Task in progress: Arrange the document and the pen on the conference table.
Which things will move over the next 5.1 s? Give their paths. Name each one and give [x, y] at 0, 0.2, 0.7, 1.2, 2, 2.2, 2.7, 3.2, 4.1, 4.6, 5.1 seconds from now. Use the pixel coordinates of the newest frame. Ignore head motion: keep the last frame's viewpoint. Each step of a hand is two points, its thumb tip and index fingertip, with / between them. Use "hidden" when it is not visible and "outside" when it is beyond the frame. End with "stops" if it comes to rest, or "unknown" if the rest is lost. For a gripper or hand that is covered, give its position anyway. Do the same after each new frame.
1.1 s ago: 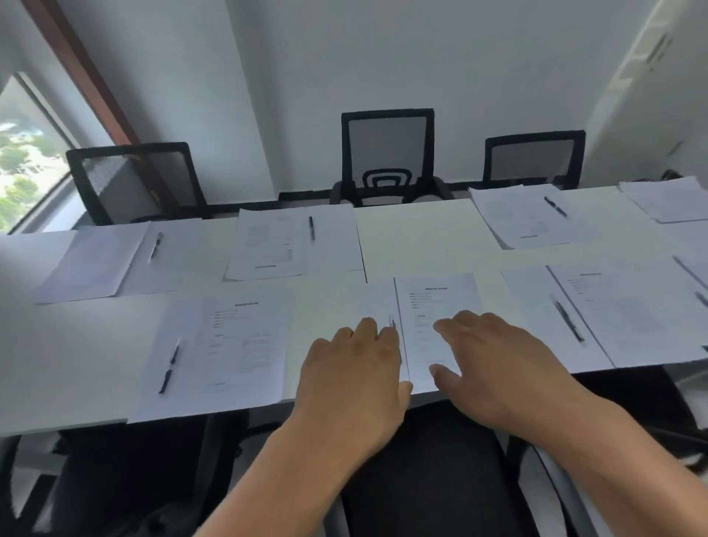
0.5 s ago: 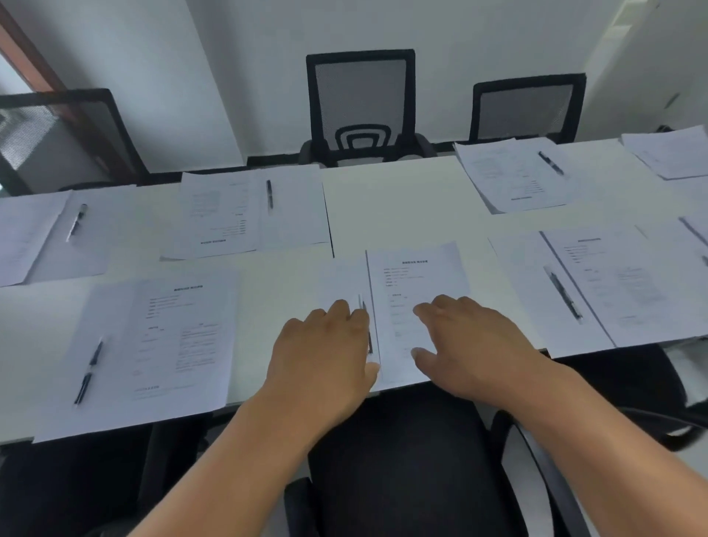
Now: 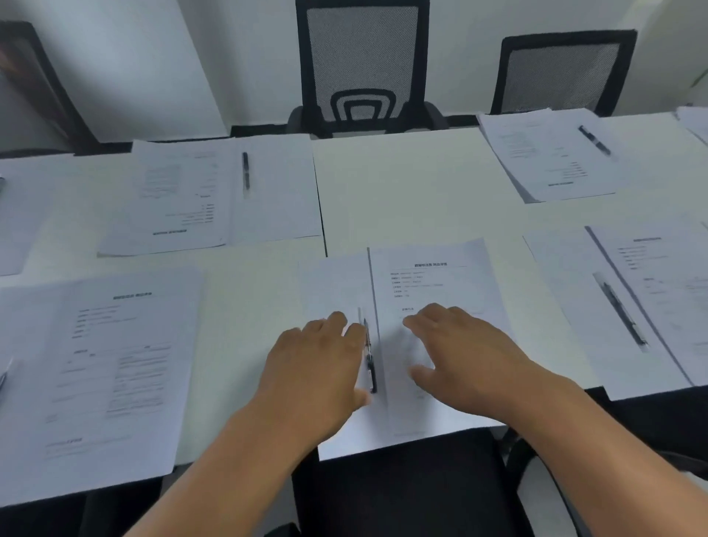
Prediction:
printed white document: [445, 335] [445, 335] [448, 339] [462, 348] [468, 347] [467, 347] [465, 345] [467, 341] [448, 339] stops
blank white sheet: [345, 343] [345, 343] [353, 342] [359, 355] [357, 359] [356, 360] [357, 361] [356, 360] [364, 368] stops
left hand: [374, 379]/[364, 320] [370, 386]/[370, 299] [366, 397]/[380, 309] [367, 405]/[382, 317] [363, 406]/[376, 315] [361, 406]/[376, 315] [359, 407]/[376, 316] [357, 407]/[374, 316] [375, 419]/[369, 308] [308, 459]/[254, 211] unknown
right hand: [413, 364]/[411, 333] [400, 368]/[396, 301] [413, 389]/[395, 308] [429, 403]/[404, 320] [437, 403]/[408, 320] [435, 402]/[406, 318] [437, 403]/[407, 318] [436, 402]/[406, 318] [423, 384]/[428, 299] [429, 417]/[437, 237] unknown

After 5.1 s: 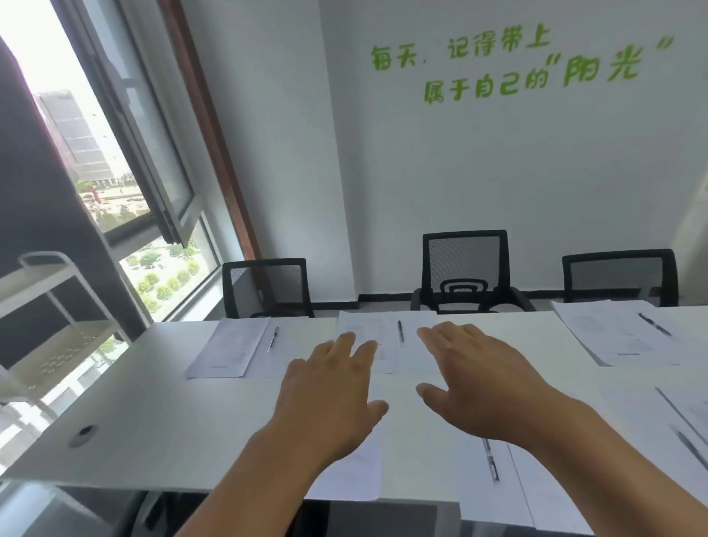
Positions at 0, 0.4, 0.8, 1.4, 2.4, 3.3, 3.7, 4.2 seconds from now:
printed white document: [352, 471] [352, 471] [352, 471] [352, 471] [343, 442] [351, 453] stops
left hand: [388, 389]/[375, 326] [228, 366]/[231, 300] [204, 347]/[215, 294] [273, 379]/[283, 344] [283, 466]/[306, 409] [284, 476]/[301, 417] stops
right hand: [415, 374]/[420, 329] [269, 358]/[293, 314] [244, 345]/[270, 312] [301, 364]/[313, 340] [312, 447]/[322, 406] [318, 467]/[327, 416] stops

